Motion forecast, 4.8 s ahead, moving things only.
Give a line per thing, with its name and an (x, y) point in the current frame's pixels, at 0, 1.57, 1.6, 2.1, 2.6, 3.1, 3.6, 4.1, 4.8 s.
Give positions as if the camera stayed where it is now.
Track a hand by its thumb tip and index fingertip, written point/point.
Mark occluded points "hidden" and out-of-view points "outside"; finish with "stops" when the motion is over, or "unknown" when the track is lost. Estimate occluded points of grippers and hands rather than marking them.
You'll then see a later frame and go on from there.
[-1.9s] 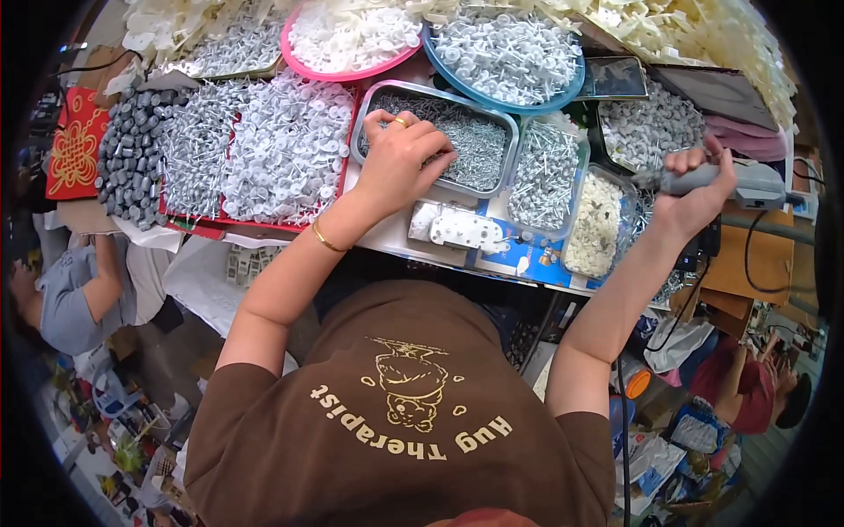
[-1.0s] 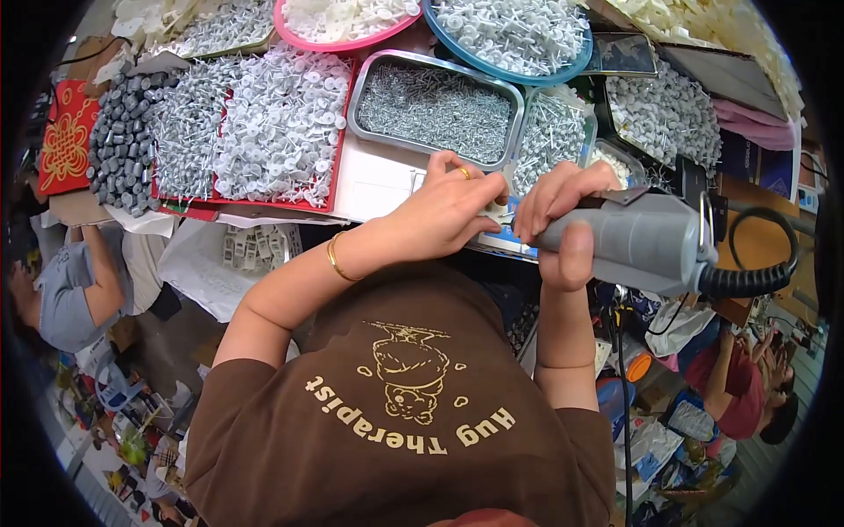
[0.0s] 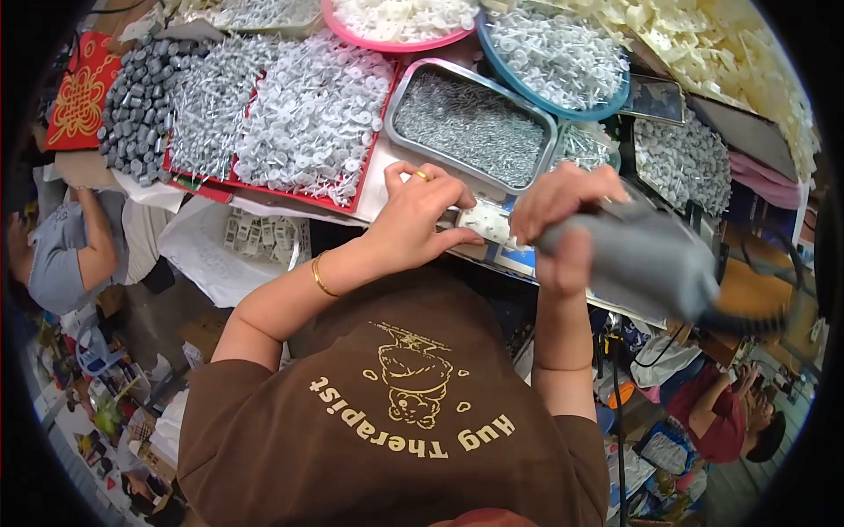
gray electric screwdriver: (630, 260) (756, 195) (750, 189) (707, 175) stops
white plastic gearbox base: hidden hidden hidden hidden hidden (489, 217) (499, 228) (506, 230) (486, 227)
thin metal axle: hidden hidden hidden hidden hidden (566, 222) (523, 232) hidden hidden
left hand: (476, 243)/(469, 207) (445, 226)/(468, 195) (433, 219)/(454, 185) (224, 206)/(226, 192) outside (460, 197)/(460, 190) (467, 212)/(467, 210) (472, 228)/(488, 219) (341, 102)/(334, 95)
right hand: (584, 222)/(564, 202) (748, 166)/(745, 182) (747, 165)/(743, 180) (666, 218)/(667, 220) (677, 215)/(681, 203) (624, 230)/(596, 228) (560, 221)/(535, 229) (485, 270)/(489, 255) (595, 206)/(598, 210)

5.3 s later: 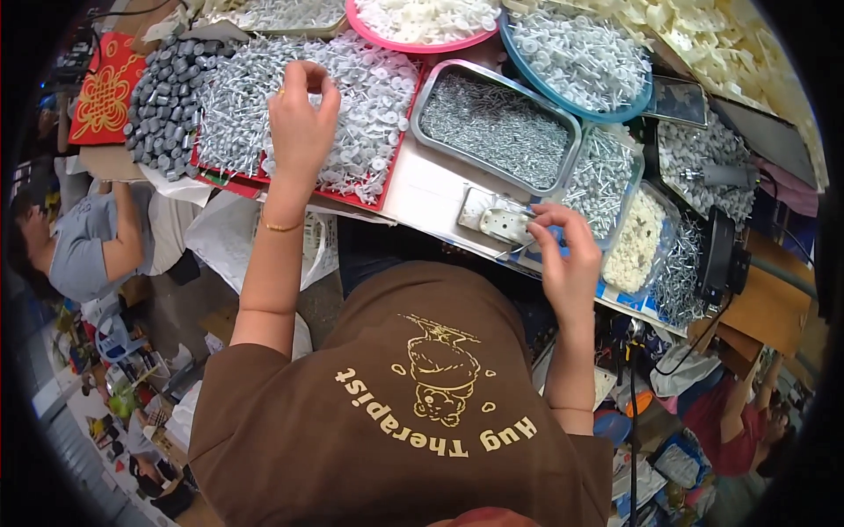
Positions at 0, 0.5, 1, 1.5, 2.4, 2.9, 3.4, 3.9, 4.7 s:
small white gear on a shaft: hidden hidden hidden (623, 110) (513, 173) (507, 220) hidden hidden hidden
left hand: (330, 81)/(328, 79) (499, 208)/(503, 198) (513, 227)/(511, 222) (380, 16)/(368, 11) (482, 163)/(493, 158) (502, 223)/(498, 213) (449, 122)/(453, 113) (333, 19)/(322, 15) (501, 190)/(501, 182)
right hand: (543, 228)/(548, 225) (524, 230)/(530, 228) (621, 100)/(633, 107) (623, 109)/(630, 111) (522, 169)/(528, 163) (509, 128)/(518, 126) (545, 150)/(547, 140) (585, 176)/(587, 169) (522, 189)/(528, 177)

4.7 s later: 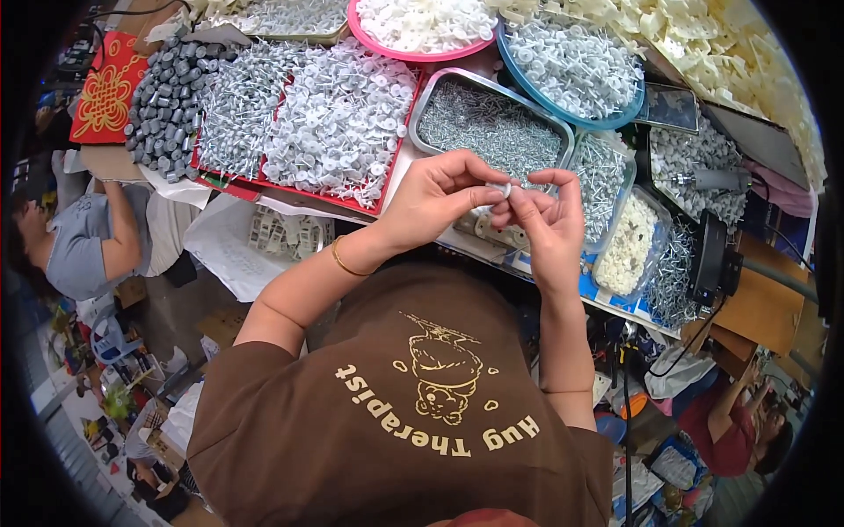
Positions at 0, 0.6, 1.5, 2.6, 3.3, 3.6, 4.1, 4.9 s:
white perforated gearbox cover: hidden hidden hidden hidden hidden hidden outside (621, 226)
dark gray round flywheel: hidden hidden hidden hidden hidden hidden (238, 81) (518, 232)
small white plastic gear: (505, 190) (490, 216) hidden hidden hidden hidden hidden hidden
left hand: (495, 193)/(495, 185) (484, 242)/(483, 234) (252, 85)/(249, 77) (477, 218)/(484, 213) (426, 175)/(421, 156) (196, 118)/(184, 118) (247, 95)/(237, 79) (528, 259)/(536, 228)
right hand: (515, 192)/(521, 181) (507, 234)/(503, 213) (666, 168)/(668, 165) (514, 245)/(521, 241) (423, 73)/(409, 36) (428, 50)/(411, 30) (432, 10)/outside (612, 223)/(595, 202)

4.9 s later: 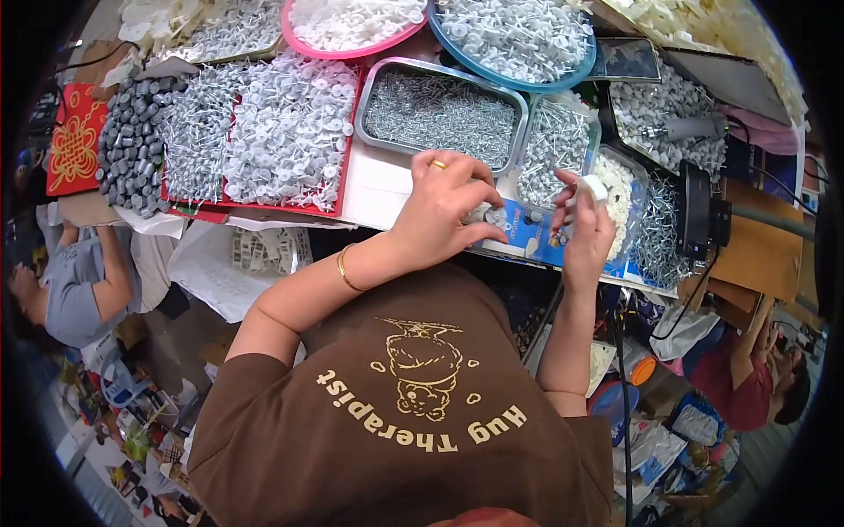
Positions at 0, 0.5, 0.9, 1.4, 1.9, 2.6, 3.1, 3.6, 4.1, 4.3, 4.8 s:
white plastic gearbox base: (483, 216) (483, 216) (465, 215) (471, 217) stops
white perforated gearbox cover: (592, 190) (522, 196) (467, 205) (470, 209) stops
left hand: (498, 238)/(500, 205) (479, 237)/(483, 194) (436, 216)/(436, 201) (457, 233)/(462, 184) (456, 234)/(456, 195) (445, 228)/(463, 194) (457, 227)/(457, 197) (461, 229)/(458, 194) (442, 221)/(459, 194) (447, 227)/(459, 196) (463, 228)/(453, 195)
right hand: (581, 189)/(561, 169) (532, 213)/(539, 197) (466, 225)/(476, 191) (489, 231)/(496, 197) (492, 230)/(496, 198) (490, 228)/(498, 196) (500, 235)/(501, 200) (500, 237)/(500, 197) (465, 263)/(481, 238) (466, 258)/(480, 242) (518, 217)/(518, 208)

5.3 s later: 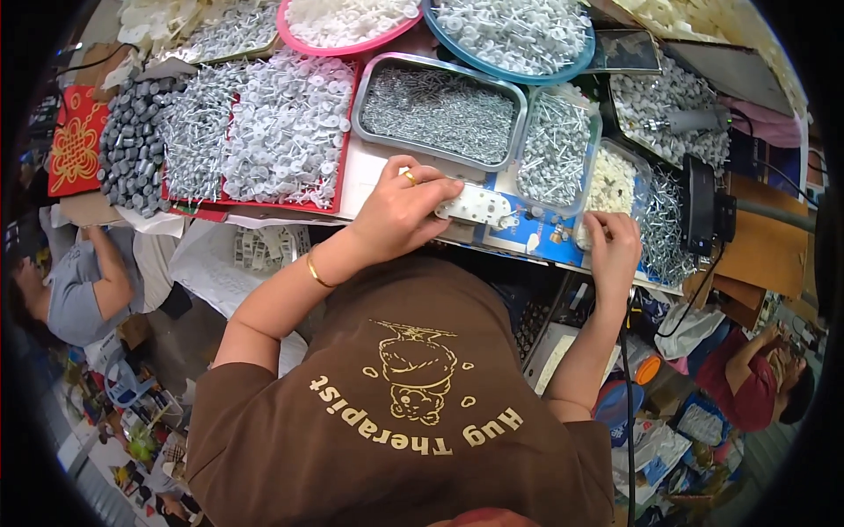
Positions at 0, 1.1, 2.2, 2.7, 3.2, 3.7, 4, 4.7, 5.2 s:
gray electric screwdriver: (696, 120) (696, 120) (696, 120) (696, 120) (696, 120) (696, 120) (696, 120) (700, 117) (715, 107)
white plastic gearbox base: (472, 212) (471, 211) (471, 211) (471, 211) (471, 211) (471, 211) (491, 216) (475, 213) (475, 213)
white perforated gearbox cover: (473, 204) (472, 203) (472, 203) (472, 203) (472, 203) (472, 203) (492, 208) (475, 204) (475, 204)
left hand: (442, 218)/(461, 189) (434, 122)/(426, 119) (453, 129)/(444, 130) (431, 154)/(438, 149) (450, 225)/(432, 217) (453, 215)/(444, 205) (478, 231)/(467, 222) (451, 139)/(456, 131) (466, 137)/(456, 132)
right hand: (592, 219)/(598, 216) (513, 231)/(513, 222) (495, 195)/(494, 182) (492, 142)/(501, 138) (501, 138)/(503, 133) (514, 197)/(516, 193) (537, 184)/(536, 179) (676, 103)/(720, 118) (686, 108)/(719, 112)

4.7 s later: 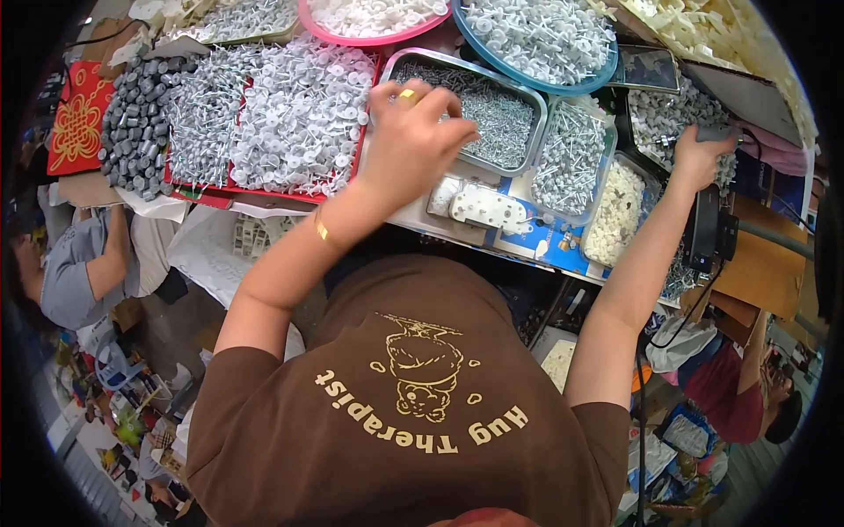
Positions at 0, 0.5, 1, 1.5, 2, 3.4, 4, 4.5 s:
gray electric screwdriver: (709, 134) (728, 129) (697, 227) (664, 277) (644, 258) (529, 242) (619, 249) (715, 132)
white plastic gearbox base: (487, 216) (487, 216) (487, 216) (499, 218) (512, 220) hidden (482, 211) (362, 221)
white perforated gearbox cover: (488, 207) (488, 207) (488, 207) (500, 211) (512, 215) hidden (483, 204) (365, 214)
left hand: (469, 140)/(474, 133) (482, 139)/(473, 134) (488, 138)/(479, 133) (517, 242)/(508, 233) (511, 233)/(522, 203) (463, 225)/(462, 198) (464, 226)/(474, 187) (318, 206)/(350, 173)
right hand: (687, 119)/(729, 137) (700, 127)/(730, 134) (715, 224)/(679, 134) (672, 285)/(597, 185) (620, 276)/(571, 217) (461, 278)/(464, 223) (593, 244)/(548, 184) (717, 127)/(717, 129)

